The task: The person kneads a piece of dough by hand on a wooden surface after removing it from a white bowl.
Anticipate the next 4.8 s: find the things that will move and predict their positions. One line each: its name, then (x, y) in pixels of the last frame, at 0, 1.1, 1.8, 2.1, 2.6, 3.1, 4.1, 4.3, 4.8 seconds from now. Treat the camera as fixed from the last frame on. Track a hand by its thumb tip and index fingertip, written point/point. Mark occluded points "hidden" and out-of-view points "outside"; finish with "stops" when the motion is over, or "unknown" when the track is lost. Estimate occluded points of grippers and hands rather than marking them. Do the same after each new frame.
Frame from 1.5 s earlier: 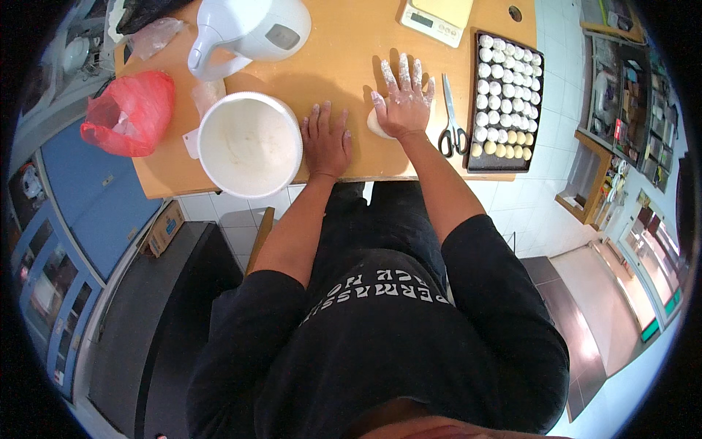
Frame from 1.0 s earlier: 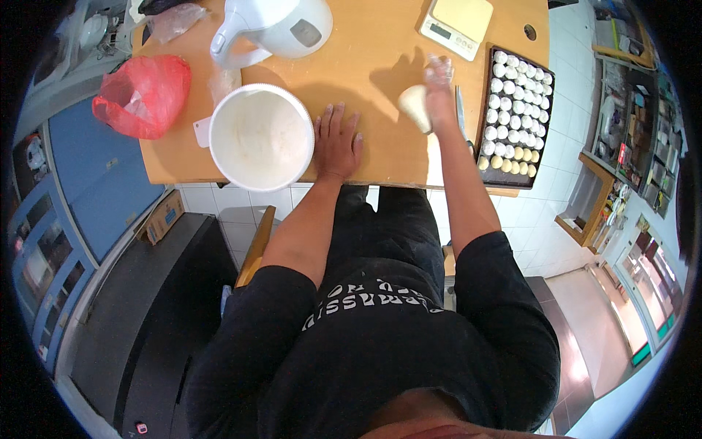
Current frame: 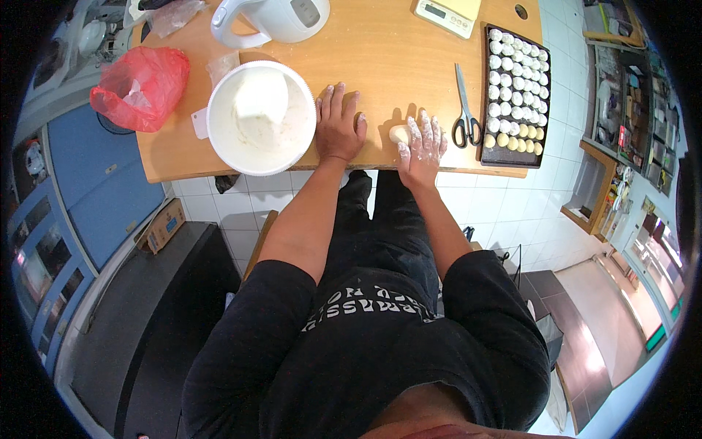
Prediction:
large pale piece of dough: (408, 135) (408, 123) (406, 123) (419, 107) (420, 83) (420, 113) (422, 115) (421, 92) (418, 57)
right hand: (402, 143)/(411, 121) (389, 127)/(407, 99) (385, 139)/(404, 110) (384, 106)/(403, 77) (386, 65)/(396, 41) (383, 124)/(399, 97) (384, 141)/(399, 112) (381, 103)/(395, 73) (371, 35)/(387, 8)

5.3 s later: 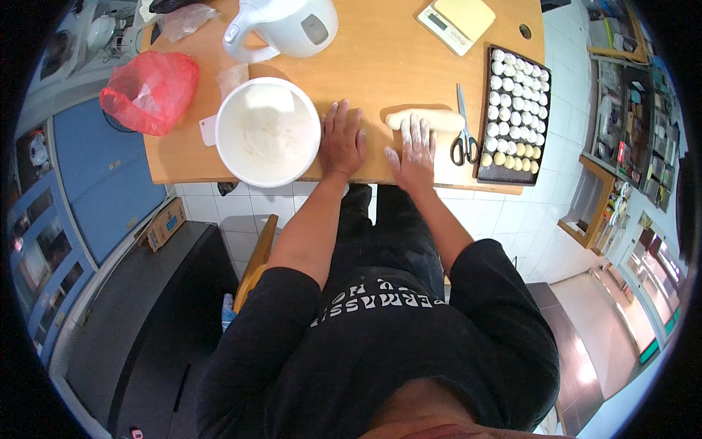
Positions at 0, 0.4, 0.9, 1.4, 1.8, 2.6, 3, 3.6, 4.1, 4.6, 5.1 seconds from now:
large pale piece of dough: (424, 121) (423, 144) (412, 115) (406, 160) (408, 128) (405, 141) (415, 106) (406, 118) (400, 133) (410, 88) (416, 131)
right hand: (388, 147)/(401, 121) (430, 138)/(446, 115) (406, 72)/(417, 48) (394, 180)/(407, 149) (399, 120)/(413, 92) (391, 148)/(406, 120) (394, 70)/(407, 48) (376, 105)/(394, 80) (373, 141)/(378, 115) (367, 51)/(383, 30) (389, 151)/(400, 124)

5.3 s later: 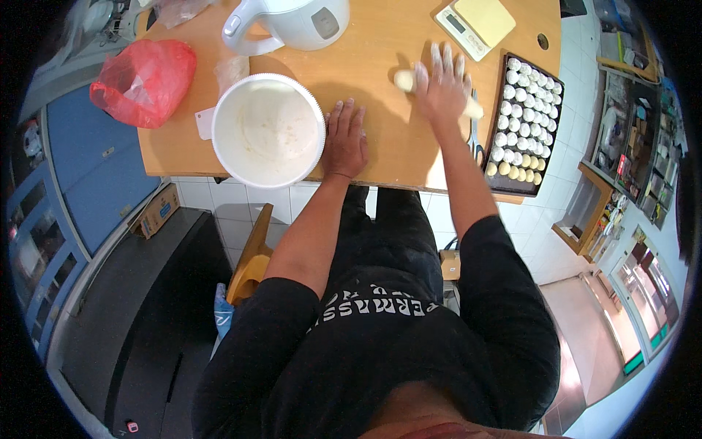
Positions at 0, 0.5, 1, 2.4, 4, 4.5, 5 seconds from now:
large pale piece of dough: (439, 93) (422, 129) (417, 126) (410, 111) (416, 91) (415, 105) (412, 79)
left hand: (362, 133)/(361, 107) (361, 135)/(360, 108) (359, 132)/(360, 105) (393, 88)/(387, 71) (407, 79)/(401, 52) (407, 109)/(401, 83) (399, 46)/(387, 18)
right hand: (415, 75)/(432, 51) (385, 154)/(404, 127) (425, 120)/(438, 98) (416, 98)/(427, 71) (424, 78)/(425, 56) (420, 111)/(421, 86) (412, 49)/(414, 27)

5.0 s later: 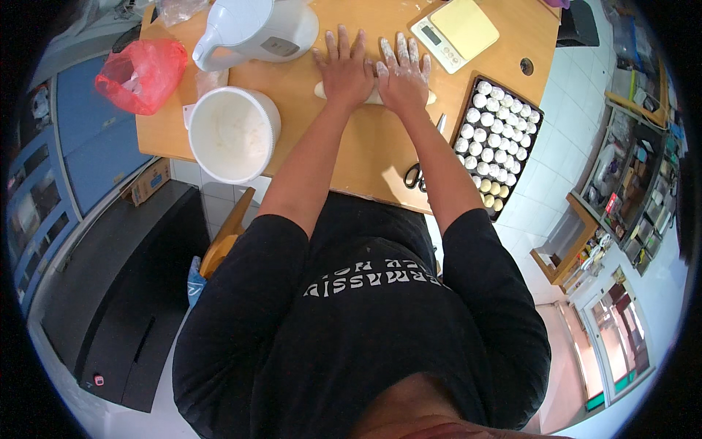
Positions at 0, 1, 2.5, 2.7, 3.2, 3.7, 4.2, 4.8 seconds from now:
large pale piece of dough: (375, 94) (372, 99) (374, 98) (376, 113) (371, 102) (368, 87) (374, 78) (376, 70)
left hand: (368, 61)/(359, 34) (365, 76)/(358, 49) (372, 114)/(365, 77) (366, 130)/(369, 95) (353, 91)/(340, 70) (349, 62)/(333, 38) (350, 49)/(346, 35) (362, 96)/(351, 70)
right hand: (379, 66)/(385, 43) (376, 77)/(383, 54) (384, 116)/(383, 87) (388, 123)/(388, 98) (382, 99)/(383, 79) (377, 68)/(383, 48) (382, 51)/(384, 33) (395, 97)/(401, 76)

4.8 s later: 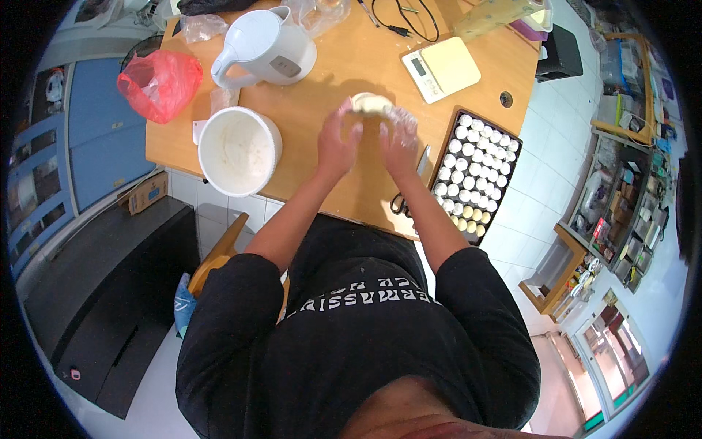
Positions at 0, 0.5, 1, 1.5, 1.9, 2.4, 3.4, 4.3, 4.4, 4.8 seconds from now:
large pale piece of dough: (371, 104) (373, 129) (368, 127) (369, 119) (375, 122) (371, 124) (351, 150) (337, 145) (339, 145) (348, 133)
left hand: (356, 127)/(349, 103) (356, 115)/(350, 92) (362, 121)/(360, 97) (366, 103)/(364, 82) (355, 113)/(355, 97) (344, 132)/(336, 117) (319, 155)/(339, 148) (321, 126)/(312, 109) (321, 123)/(312, 106) (325, 105)/(324, 96)
right hand: (386, 129)/(392, 110) (390, 126)/(399, 109) (377, 119)/(388, 97) (379, 104)/(393, 84) (393, 122)/(410, 101) (375, 159)/(380, 140) (369, 136)/(371, 124) (349, 130)/(360, 109) (350, 126)/(360, 105) (358, 106)/(364, 88)

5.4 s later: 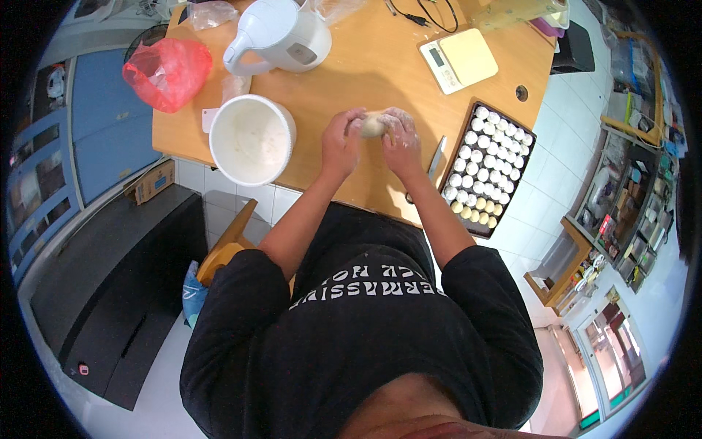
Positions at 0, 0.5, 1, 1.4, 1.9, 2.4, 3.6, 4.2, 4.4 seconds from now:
large pale piece of dough: (372, 125) (385, 125) (383, 118) (381, 108) (376, 132) (380, 170) (372, 148) (393, 121) (395, 148)
left hand: (360, 123)/(363, 113) (378, 123)/(375, 99) (377, 103)/(376, 80) (376, 80)/(372, 57) (371, 120)/(372, 106) (372, 176)/(373, 163) (366, 123)/(357, 97) (375, 84)/(384, 77) (374, 110)/(387, 102)
right hand: (383, 139)/(380, 119) (391, 125)/(401, 106) (393, 103)/(404, 84) (392, 82)/(402, 65) (379, 130)/(377, 114) (384, 185)/(386, 174) (382, 120)/(392, 99) (404, 88)/(402, 81) (416, 106)/(408, 91)

